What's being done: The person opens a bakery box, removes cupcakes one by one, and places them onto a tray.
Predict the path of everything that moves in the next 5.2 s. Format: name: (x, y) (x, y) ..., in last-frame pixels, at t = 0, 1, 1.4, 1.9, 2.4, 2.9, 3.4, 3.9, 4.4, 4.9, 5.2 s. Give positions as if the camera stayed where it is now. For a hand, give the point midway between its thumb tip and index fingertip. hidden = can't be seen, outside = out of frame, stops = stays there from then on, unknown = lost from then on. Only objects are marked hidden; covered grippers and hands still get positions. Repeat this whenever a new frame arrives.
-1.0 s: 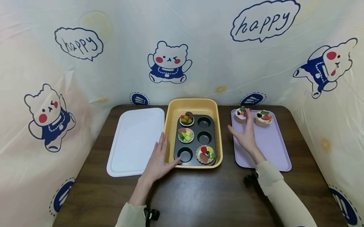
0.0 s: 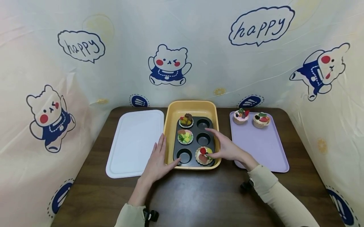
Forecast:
cream cupcake with strawberry and yellow fruit: (204, 156) (204, 155) (205, 154) (203, 152) (205, 145) (204, 140) (206, 135) (206, 134) (212, 133) (224, 131) (232, 131)
right hand: (201, 142) (198, 157) (199, 156) (195, 153) (197, 146) (197, 140) (200, 135) (203, 135) (210, 133) (221, 132) (229, 133)

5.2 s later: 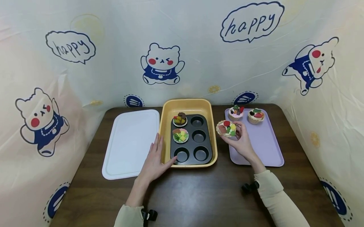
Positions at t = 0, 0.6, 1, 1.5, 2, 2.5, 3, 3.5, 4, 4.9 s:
cream cupcake with strawberry and yellow fruit: (226, 129) (245, 131) (255, 131) (262, 132) (263, 130) (262, 129) (263, 129) (260, 132) stops
right hand: (223, 130) (241, 132) (251, 132) (259, 132) (260, 130) (260, 129) (261, 130) (258, 133) (258, 133) (246, 118)

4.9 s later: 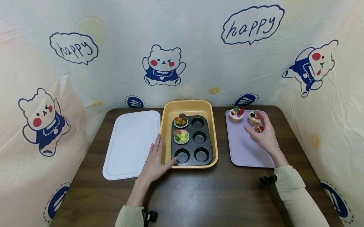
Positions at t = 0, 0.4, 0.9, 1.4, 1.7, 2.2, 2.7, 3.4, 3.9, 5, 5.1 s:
right hand: (247, 119) (233, 119) (221, 118) (206, 115) (197, 115) (183, 119) (178, 121) (178, 124) (175, 122) stops

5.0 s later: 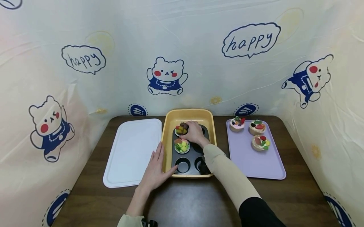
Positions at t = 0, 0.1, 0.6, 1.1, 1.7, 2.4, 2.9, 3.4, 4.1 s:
cupcake with brown and orange toppings: (181, 129) (182, 129) (186, 125) (188, 124) (191, 123) (206, 122) (218, 124) (227, 125) (239, 131)
right hand: (176, 131) (176, 131) (179, 126) (183, 125) (187, 125) (202, 124) (214, 125) (224, 127) (236, 132)

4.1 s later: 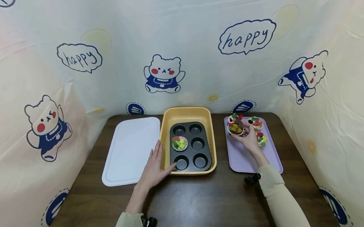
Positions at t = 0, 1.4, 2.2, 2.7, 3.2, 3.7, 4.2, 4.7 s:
right hand: (233, 130) (230, 135) (231, 135) (233, 130) (225, 125) (197, 131) (178, 140) (171, 141)

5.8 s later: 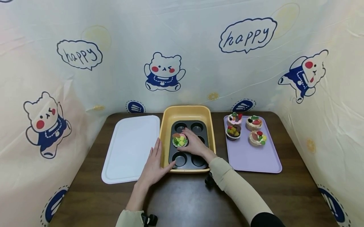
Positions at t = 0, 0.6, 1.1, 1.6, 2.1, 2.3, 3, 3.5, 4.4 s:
cupcake with green and yellow toppings: (180, 140) (181, 137) (182, 134) (181, 133) (181, 134) (182, 133) (186, 130) (195, 129) (215, 141)
right hand: (174, 141) (174, 138) (175, 135) (177, 134) (177, 134) (177, 134) (181, 131) (192, 130) (213, 141)

